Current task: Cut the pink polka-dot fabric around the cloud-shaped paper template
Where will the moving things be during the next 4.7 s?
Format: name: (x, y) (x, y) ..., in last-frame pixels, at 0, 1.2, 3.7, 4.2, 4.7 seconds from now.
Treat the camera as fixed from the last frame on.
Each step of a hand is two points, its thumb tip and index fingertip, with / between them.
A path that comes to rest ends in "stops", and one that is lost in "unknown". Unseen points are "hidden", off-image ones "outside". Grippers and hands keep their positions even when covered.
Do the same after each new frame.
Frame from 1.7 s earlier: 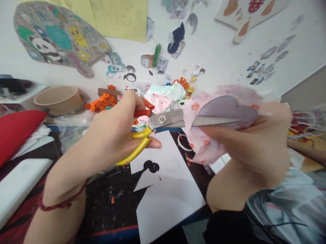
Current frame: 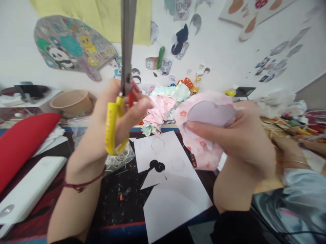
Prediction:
scissors with yellow and red handles: hidden (100, 88) (176, 123) (178, 119) (177, 117)
pink dotted fabric with cloud-shaped paper template: (206, 122) (160, 98) hidden (228, 91) (225, 88)
right hand: (187, 125)/(205, 137) (155, 123)/(156, 112) unknown

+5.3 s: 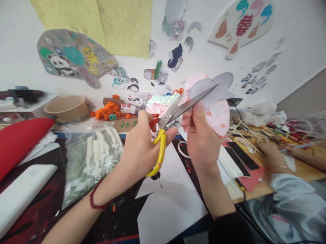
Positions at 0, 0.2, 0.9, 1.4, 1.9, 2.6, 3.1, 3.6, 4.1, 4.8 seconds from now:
scissors with yellow and red handles: (166, 120) (165, 120) (163, 119) (163, 119) (170, 124) (170, 124) (169, 124) (132, 107) (134, 111) (138, 111)
pink dotted fabric with cloud-shaped paper template: (209, 100) (206, 99) (206, 99) (207, 98) (217, 96) (212, 98) (216, 97) (177, 111) (172, 114) (170, 118)
left hand: (171, 129)/(152, 128) (171, 129)/(153, 129) (170, 130)/(152, 128) (174, 129)/(153, 126) (175, 135)/(160, 130) (174, 135)/(159, 129) (174, 137)/(159, 130) (160, 119)/(141, 113) (164, 121)/(135, 113) (166, 125)/(137, 113)
right hand: (196, 101)/(187, 115) (196, 101)/(184, 117) (189, 103)/(182, 120) (188, 104)/(182, 119) (194, 104)/(184, 121) (189, 107)/(184, 124) (190, 108)/(184, 123) (165, 123)/(169, 126) (163, 118)/(168, 113) (160, 124)/(162, 118)

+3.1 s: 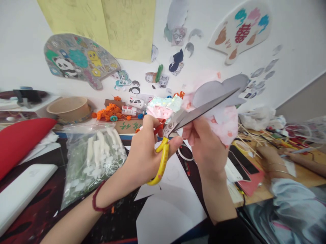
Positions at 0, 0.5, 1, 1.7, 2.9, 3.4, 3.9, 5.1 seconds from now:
scissors with yellow and red handles: (170, 126) (135, 110) (137, 114) (140, 113) hidden (167, 132) (166, 130) (152, 118)
pink dotted fabric with cloud-shaped paper template: (215, 102) (178, 114) (173, 117) (171, 120) (224, 100) (242, 99) (241, 100) (225, 99)
left hand: (175, 139)/(160, 132) (161, 121)/(143, 115) (166, 124)/(138, 115) (167, 127)/(139, 115) unknown
right hand: (190, 111)/(184, 126) (166, 125)/(169, 128) (164, 120)/(169, 116) (162, 126)/(163, 120) (201, 103)/(201, 119) (222, 95)/(212, 116) (220, 96)/(209, 116) (205, 104)/(201, 116)

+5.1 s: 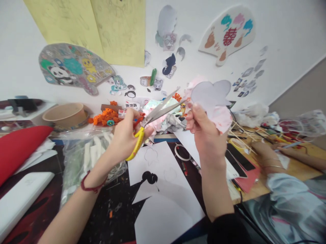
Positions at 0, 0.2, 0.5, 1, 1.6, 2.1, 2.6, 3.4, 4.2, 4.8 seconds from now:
scissors with yellow and red handles: (146, 121) (136, 119) (137, 130) (139, 131) (140, 131) (140, 132) (140, 132) (139, 132) (139, 132) (142, 130)
pink dotted fabric with cloud-shaped paper template: (210, 100) (204, 109) (196, 117) (193, 120) (193, 120) (194, 120) (195, 120) stops
left hand: (151, 129)/(139, 123) (138, 129)/(127, 120) (135, 139)/(126, 127) (137, 138)/(128, 130) (142, 141)/(125, 132) (142, 146)/(126, 132) (142, 146)/(127, 131) (140, 142)/(124, 133) (141, 140)/(122, 135) (137, 138)/(126, 126)
right hand: (193, 105)/(190, 117) (188, 114)/(189, 124) (182, 123)/(188, 133) (176, 129)/(186, 133) (178, 131)/(188, 135) (177, 129)/(188, 133) (179, 128)/(188, 132) (180, 128)/(189, 134) (177, 130)/(188, 135) (181, 129)/(190, 134)

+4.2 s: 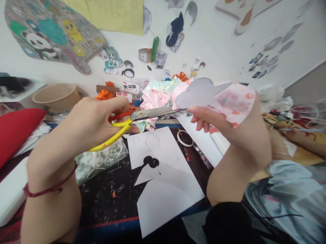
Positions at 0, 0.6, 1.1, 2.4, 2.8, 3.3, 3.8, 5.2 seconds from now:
left hand: (139, 124)/(117, 118) (136, 123)/(122, 109) stops
right hand: (185, 113)/(198, 119) (190, 111)/(201, 117) (188, 112)/(200, 117) (190, 113)/(201, 117) (190, 112)/(202, 119) (193, 110)/(203, 119) (190, 111)/(204, 120) (190, 111)/(201, 113)

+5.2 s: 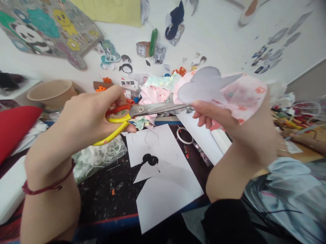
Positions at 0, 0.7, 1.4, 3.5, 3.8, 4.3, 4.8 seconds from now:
pink dotted fabric with cloud-shaped paper template: (216, 91) (213, 91) (214, 90) (220, 87) (221, 85) stops
left hand: (133, 118)/(119, 108) (135, 119)/(119, 109) (135, 121)/(120, 110) (135, 120)/(116, 112) (133, 118)/(115, 111) (131, 118)/(114, 104) unknown
right hand: (191, 108)/(202, 111) (187, 108)/(201, 114) (186, 107)/(201, 114) (193, 103)/(204, 110) (196, 98)/(203, 108) (196, 98)/(203, 109) (194, 102)/(203, 111)

